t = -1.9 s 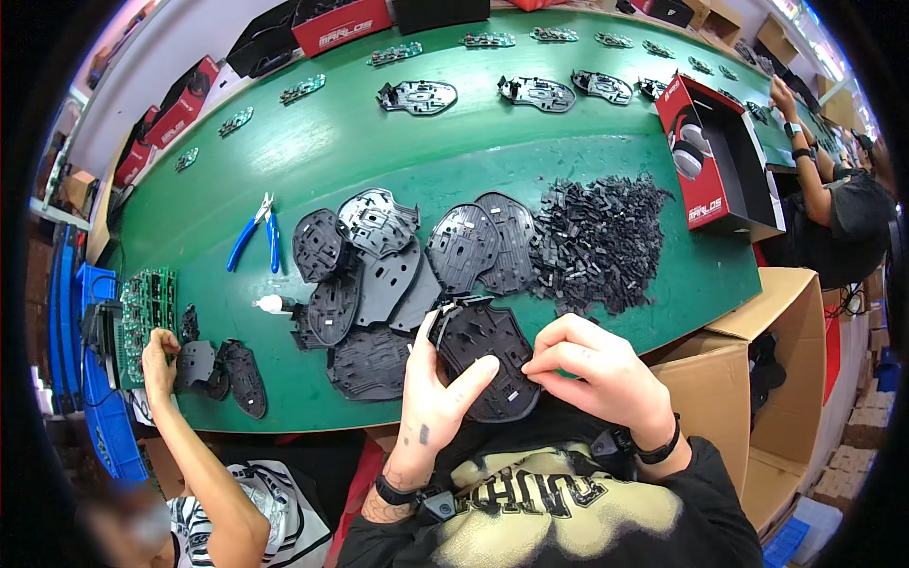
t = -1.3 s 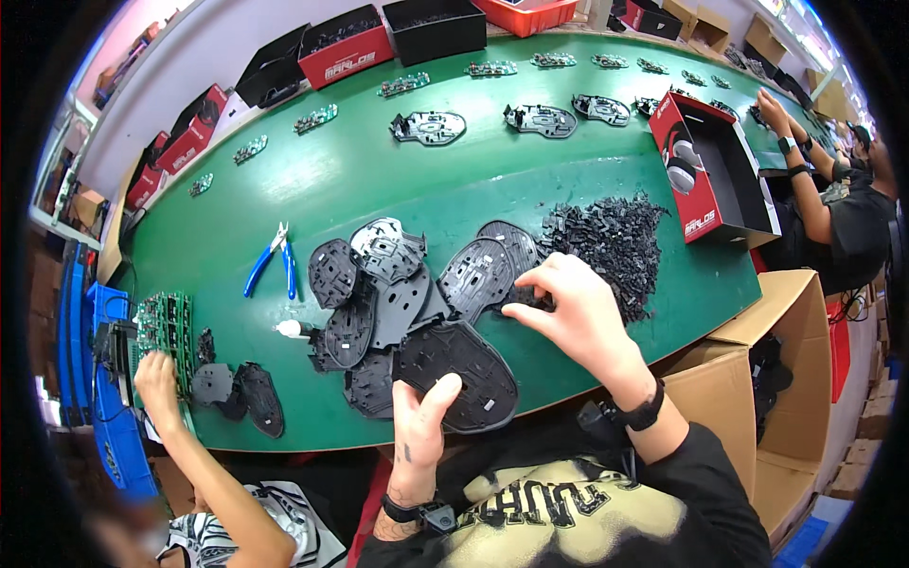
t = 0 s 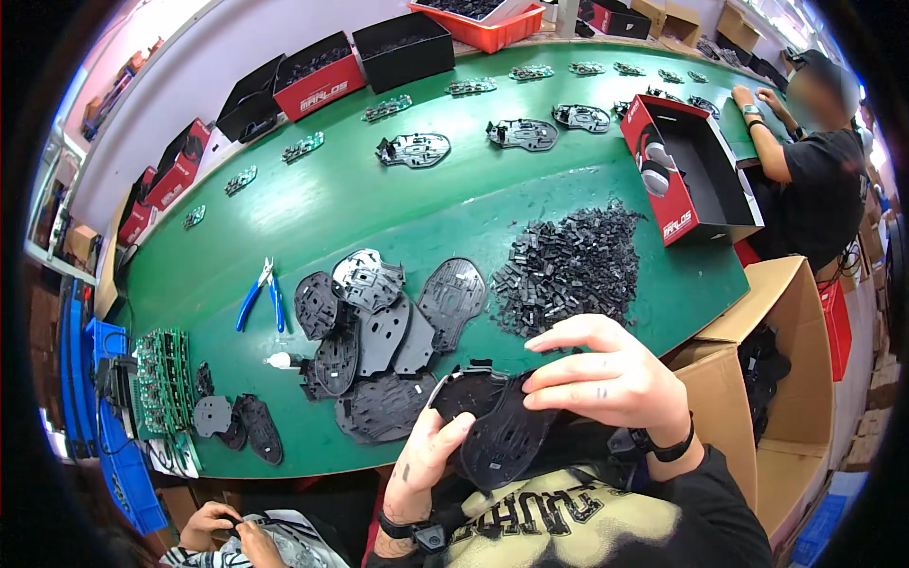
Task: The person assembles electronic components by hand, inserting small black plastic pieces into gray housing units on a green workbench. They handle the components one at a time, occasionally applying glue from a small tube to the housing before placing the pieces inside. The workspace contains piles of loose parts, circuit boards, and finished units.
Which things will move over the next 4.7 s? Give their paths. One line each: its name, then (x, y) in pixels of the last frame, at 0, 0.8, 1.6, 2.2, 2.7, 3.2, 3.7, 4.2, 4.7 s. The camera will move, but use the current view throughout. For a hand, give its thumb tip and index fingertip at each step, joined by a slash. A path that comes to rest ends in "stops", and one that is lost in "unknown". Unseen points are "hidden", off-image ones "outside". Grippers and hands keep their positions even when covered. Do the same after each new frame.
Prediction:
stack of black mouse housings: (466, 400) (418, 399) (415, 387) (418, 382) (446, 389) (511, 342) (710, 166) (697, 185) (701, 193)
black mouse housing: (507, 437) (448, 425) (445, 403) (449, 400) (467, 405) (551, 356) (722, 173) hidden hidden
left hand: (470, 418)/(475, 389) (436, 432)/(420, 371) (430, 406)/(412, 349) (444, 393)/(429, 353) (458, 402)/(448, 349) (548, 366)/(451, 265) (406, 412)/(374, 368) (375, 424)/(334, 416) (312, 412)/(306, 409)
right hand: (559, 406)/(535, 399) (510, 320)/(508, 309) (514, 409)/(505, 398) (513, 408)/(501, 399) (503, 378)/(500, 316) (525, 380)/(516, 281) (719, 159)/(731, 146) (719, 176)/(728, 164) (619, 282)/(624, 270)

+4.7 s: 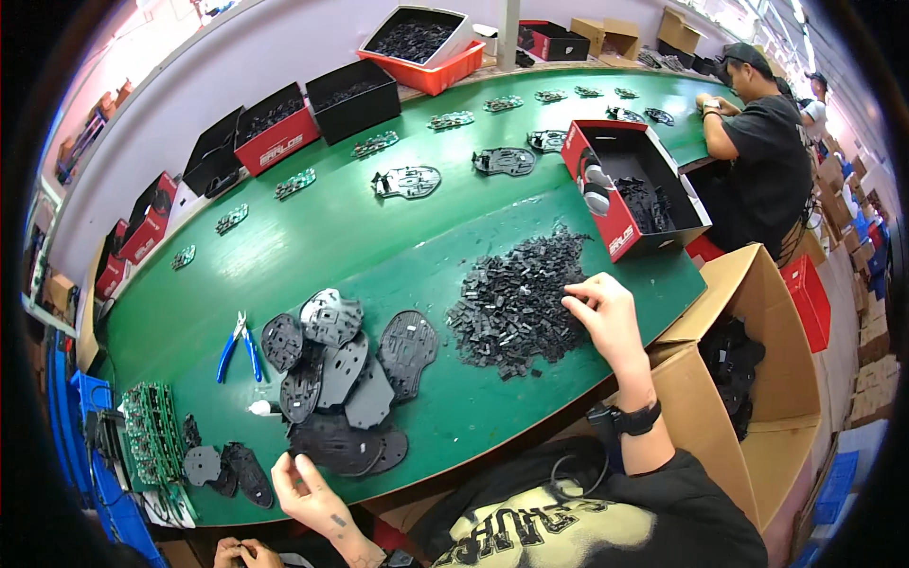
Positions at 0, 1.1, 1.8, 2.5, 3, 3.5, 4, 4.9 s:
black mouse housing: (337, 444) (403, 436) (430, 416) (342, 453) (356, 432) (377, 449) hidden hidden
black mouse housing: (406, 351) (406, 351) (406, 351) (392, 351) (419, 398) (389, 449) (377, 447) (395, 434)
black mouse housing: hidden hidden hidden hidden (384, 373) (405, 384) stops
left hand: (295, 457)/(289, 454) (357, 416)/(360, 388) (420, 409)/(384, 373) (340, 459)/(299, 421) (369, 442)/(362, 422) (393, 460)/(382, 442) (398, 462)/(381, 434) (405, 436)/(411, 422)
right hand: (568, 303)/(572, 291) (504, 428)/(494, 419) (477, 433)/(469, 424) (414, 391)/(391, 382) (422, 405)/(422, 386) (445, 355)/(447, 343) (459, 333)/(462, 329) (462, 447)/(446, 440)

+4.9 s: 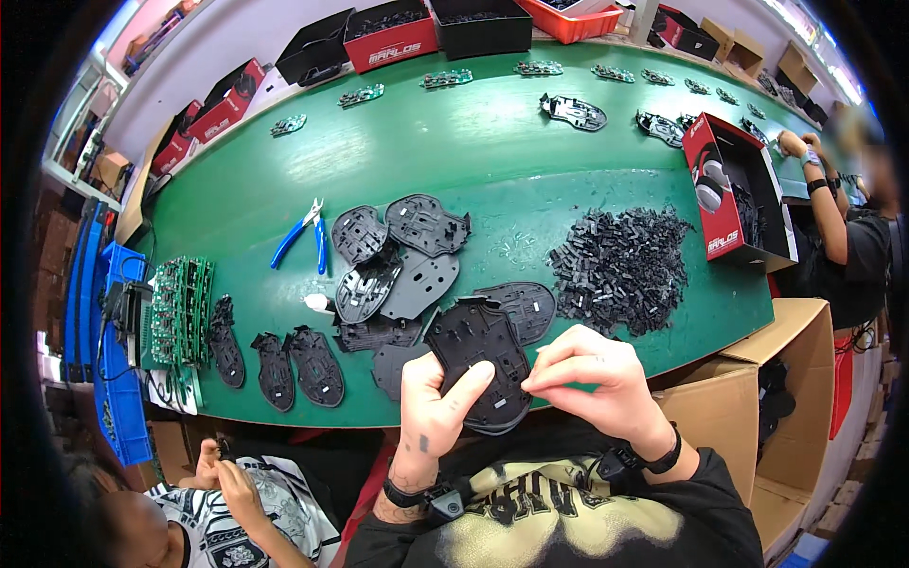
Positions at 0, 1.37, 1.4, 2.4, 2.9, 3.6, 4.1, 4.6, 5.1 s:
black mouse housing: (480, 362) (422, 374) (420, 375) hidden hidden hidden hidden hidden hidden
black mouse housing: (520, 308) (506, 324) (513, 327) (465, 369) (464, 350) (477, 348) (479, 353) (478, 351) (351, 387)
black mouse housing: (395, 369) (395, 369) (395, 369) (395, 369) (395, 369) (395, 369) (395, 369) (395, 369) (437, 381)
left hand: (487, 367)/(497, 354) (419, 378)/(426, 364) (417, 379)/(425, 365) (465, 386)/(462, 351) (471, 365)/(469, 332) (488, 361)/(486, 334) (491, 363)/(488, 341) (494, 364)/(489, 344) (356, 411)/(335, 372)
right hand: (541, 395)/(532, 382) (517, 331)/(518, 290) (519, 325)/(522, 292) (562, 289)/(565, 281) (537, 364)/(527, 357) (528, 373)/(528, 360) (527, 371)/(532, 357) (522, 374)/(529, 360) (450, 406)/(433, 352)

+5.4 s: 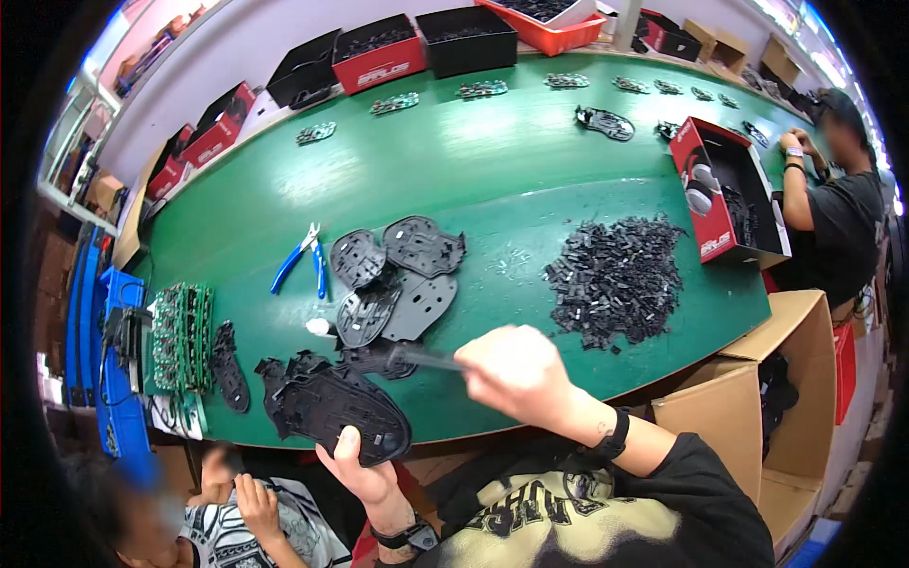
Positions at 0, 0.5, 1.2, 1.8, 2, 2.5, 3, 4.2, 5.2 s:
black mouse housing: (430, 359) (477, 381) (485, 359) (495, 355) (496, 349) (494, 347) (506, 347) (536, 297) (530, 218)
left hand: (349, 429)/(327, 391) (444, 392)/(437, 363) (485, 375)/(469, 340) (496, 367)/(483, 339) (496, 361)/(483, 333) (494, 360)/(482, 333) (507, 359)/(495, 332) (536, 310)/(526, 291) (525, 230)/(523, 222)
right hand: (477, 372)/(469, 351) (511, 399)/(514, 391) (552, 351)/(552, 341) (546, 377)/(539, 367) (551, 372)/(546, 361) (536, 405)/(530, 394) (545, 399)/(539, 390) (567, 335)/(564, 324) (620, 223)/(625, 221)

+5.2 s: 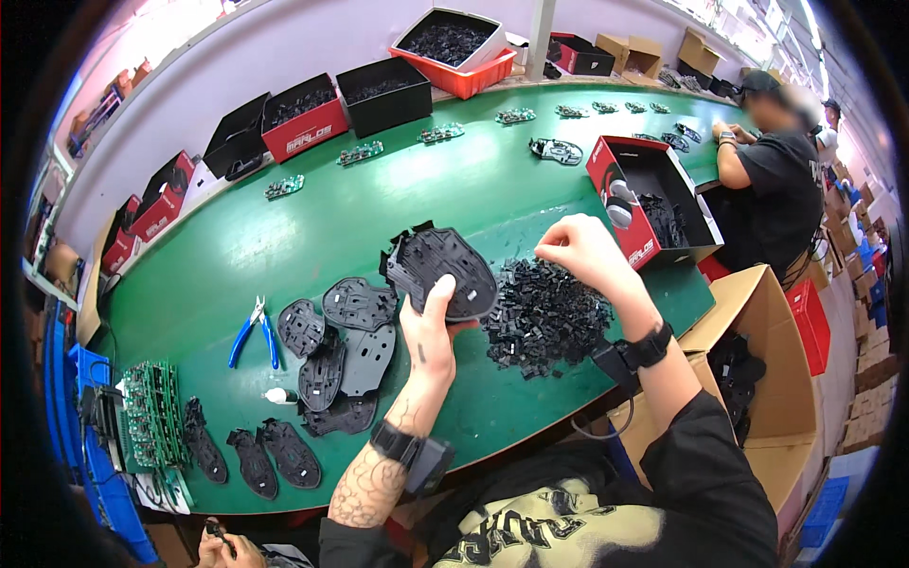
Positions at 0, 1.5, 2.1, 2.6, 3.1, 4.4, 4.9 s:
black mouse housing: (447, 273) (444, 265) (449, 266) (459, 262) (505, 181) (521, 178) (521, 178)
left hand: (447, 282)/(446, 273) (449, 273)/(437, 262) (456, 271)/(441, 262) (447, 269)/(442, 262) (414, 264)/(431, 265) (426, 267)/(435, 261) (444, 268)/(448, 266)
right hand: (539, 257)/(545, 252) (475, 258)/(474, 250) (475, 265)/(476, 261) (475, 246)/(472, 251) (504, 174)/(514, 173) (474, 263)/(478, 254) (470, 261)/(467, 253)

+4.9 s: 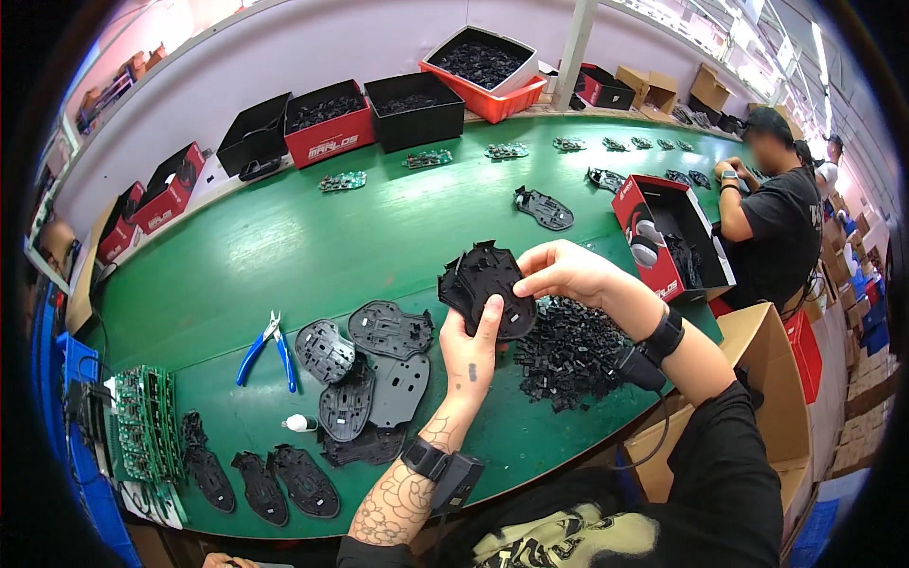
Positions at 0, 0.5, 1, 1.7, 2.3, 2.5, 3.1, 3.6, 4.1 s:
black mouse housing: hidden (464, 294) (466, 296) (470, 297) (448, 286) (458, 289) (466, 292) (664, 214) (693, 260)
black mouse housing: hidden (468, 296) (468, 297) (473, 298) (485, 286) (448, 215) (413, 235) stops
black mouse housing: (496, 288) (471, 213) (489, 216) stops
left hand: (493, 295)/(491, 293) (456, 294)/(467, 294) (457, 293)/(468, 297) (467, 296)/(475, 295) (479, 295)/(486, 291) (473, 294)/(482, 289) (463, 302)/(474, 295) (490, 327)/(486, 297) (404, 357)/(410, 303)
right hand: (518, 289)/(512, 281) (475, 205)/(471, 192) (484, 197)/(483, 182) (518, 280)/(518, 275) (503, 268)/(493, 261) (465, 206)/(461, 198) (429, 213)/(430, 206) (671, 230)/(669, 227) (706, 259)/(713, 258)

